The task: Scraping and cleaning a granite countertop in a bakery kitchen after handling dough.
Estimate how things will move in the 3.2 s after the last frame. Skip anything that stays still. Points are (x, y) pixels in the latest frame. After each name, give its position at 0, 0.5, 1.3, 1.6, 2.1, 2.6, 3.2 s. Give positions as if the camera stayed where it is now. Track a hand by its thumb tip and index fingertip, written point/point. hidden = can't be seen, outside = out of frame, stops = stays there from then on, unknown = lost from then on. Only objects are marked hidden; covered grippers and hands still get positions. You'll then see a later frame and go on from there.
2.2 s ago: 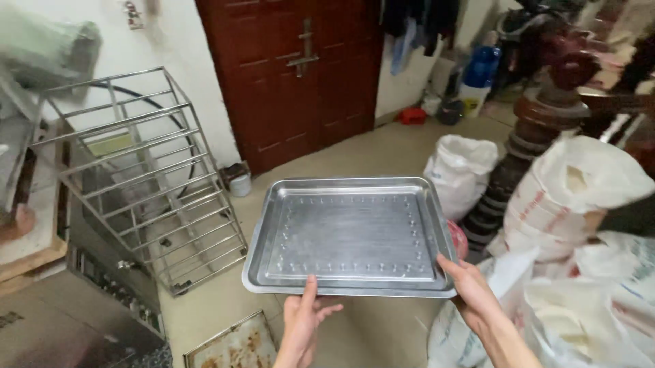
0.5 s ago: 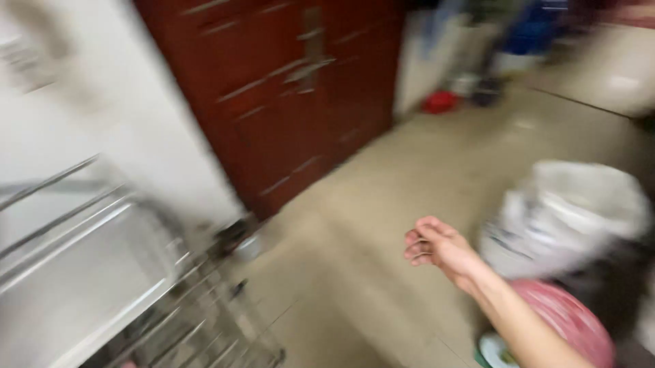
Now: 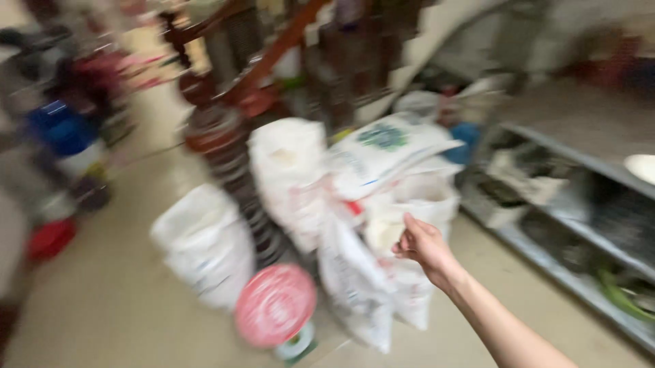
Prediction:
round cream plastic lid: (644, 169) (644, 169) (505, 173) (508, 184) (490, 150) (518, 104) (524, 104)
open cream plastic tub: hidden (577, 136) (577, 136) (577, 136) (568, 127) (564, 150) (590, 183)
clear plastic bag of crumbs: hidden (563, 123) (563, 123) (563, 123) (563, 123) (563, 123) (570, 135)
right hand: (408, 212)/(404, 235) (559, 217)/(556, 218) (628, 168)/(631, 170) (595, 138)/(614, 146) (582, 131)/(589, 132) (586, 154)/(599, 157) (608, 189)/(623, 190)

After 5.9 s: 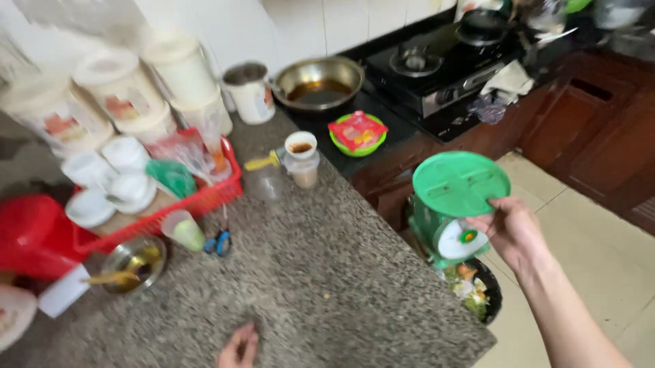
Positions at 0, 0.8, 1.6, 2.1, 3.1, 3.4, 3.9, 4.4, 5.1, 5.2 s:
green kitchen scale: (456, 208) (407, 132) (401, 94) (403, 66) stops
left hand: (258, 332)/(253, 322) (328, 298)/(324, 281) (335, 294)/(333, 286) (306, 314)/(300, 303) outside outside outside outside outside outside
right hand: (496, 200)/(491, 198) (427, 122)/(426, 113) (403, 114)/(394, 118) (342, 233)/(333, 229) outside outside outside outside outside outside

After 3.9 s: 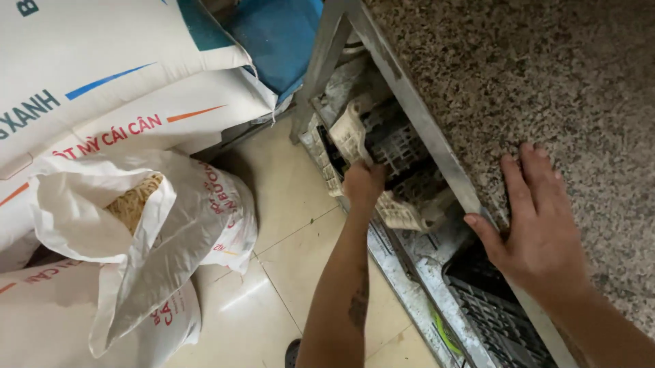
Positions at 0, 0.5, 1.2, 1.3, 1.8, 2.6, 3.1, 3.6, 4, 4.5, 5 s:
white plastic crate of tools: (391, 166) (351, 191) (351, 159) (351, 159) (351, 159) hidden hidden hidden hidden hidden hidden
left hand: (377, 169)/(369, 178) (291, 224)/(288, 230) (343, 178)/(344, 172) (336, 193)/(337, 192) outside unknown
right hand: (467, 218)/(510, 158) (466, 207)/(508, 150) (428, 186)/(462, 133) (432, 181)/(463, 127) outside unknown

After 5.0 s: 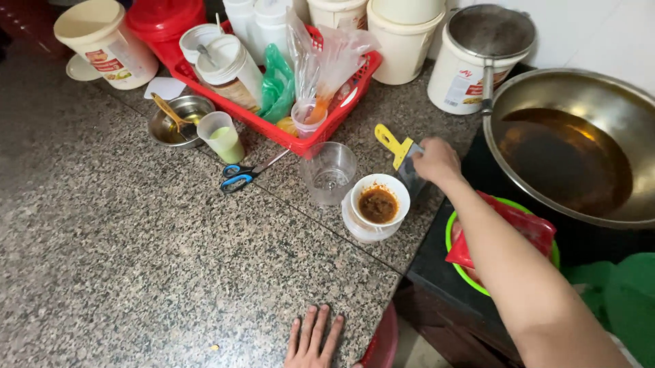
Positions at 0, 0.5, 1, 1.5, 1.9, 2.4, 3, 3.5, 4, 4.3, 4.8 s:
yellow-handled scraper: (403, 155) (440, 147) (237, 326) (190, 301) stops
small white sauce bowl: (379, 201) (379, 201) (379, 201) (379, 201) (379, 201) (355, 214) (393, 221) outside hidden outside outside
left hand: (364, 361)/(340, 317) (356, 354)/(333, 306) outside (265, 217)/(279, 189) (304, 196)/(306, 188) (346, 241)/(373, 169) (356, 286)/(438, 130) unknown
right hand: (418, 157)/(424, 157) (483, 152)/(491, 150) (291, 301)/(296, 288) (357, 254)/(373, 262) (360, 228)/(380, 237) (359, 241)/(397, 236) (354, 240)/(467, 211) unknown

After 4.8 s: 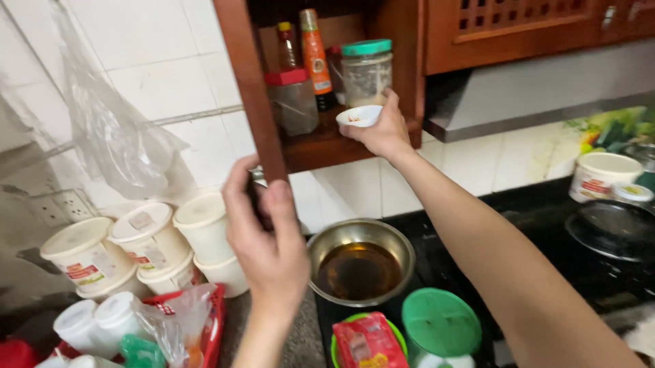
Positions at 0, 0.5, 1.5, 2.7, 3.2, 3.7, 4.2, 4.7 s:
small white sauce bowl: (359, 118) (353, 105) hidden hidden hidden hidden hidden hidden
clear plastic cup: outside outside outside outside outside outside outside (247, 315)
small lidded plastic container of powder: outside outside outside outside outside outside outside (247, 293)
left hand: (278, 189)/(258, 158) (283, 182)/(263, 150) (307, 269)/(317, 244) outside outside outside outside (259, 327)/(256, 327)
right hand: (343, 132)/(389, 90) (340, 106)/(380, 88) (355, 352)/(355, 340) outside outside outside outside outside

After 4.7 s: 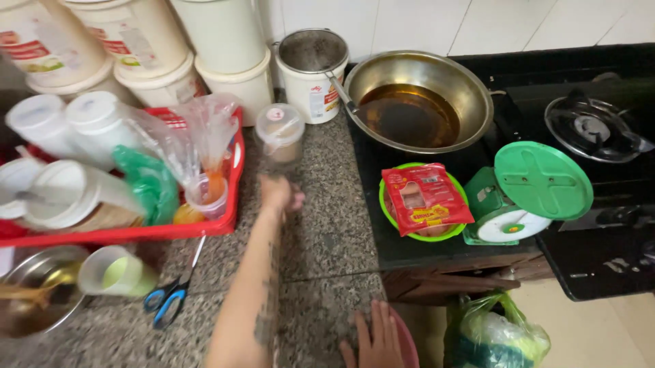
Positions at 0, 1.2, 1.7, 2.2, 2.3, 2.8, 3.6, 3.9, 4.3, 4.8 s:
clear plastic cup: (278, 156) (260, 203) hidden hidden hidden hidden hidden hidden hidden hidden
small lidded plastic container of powder: (279, 131) (257, 185) hidden hidden hidden hidden hidden hidden hidden hidden
left hand: (283, 174)/(277, 175) outside unknown
right hand: (341, 339)/(356, 311) outside outside unknown

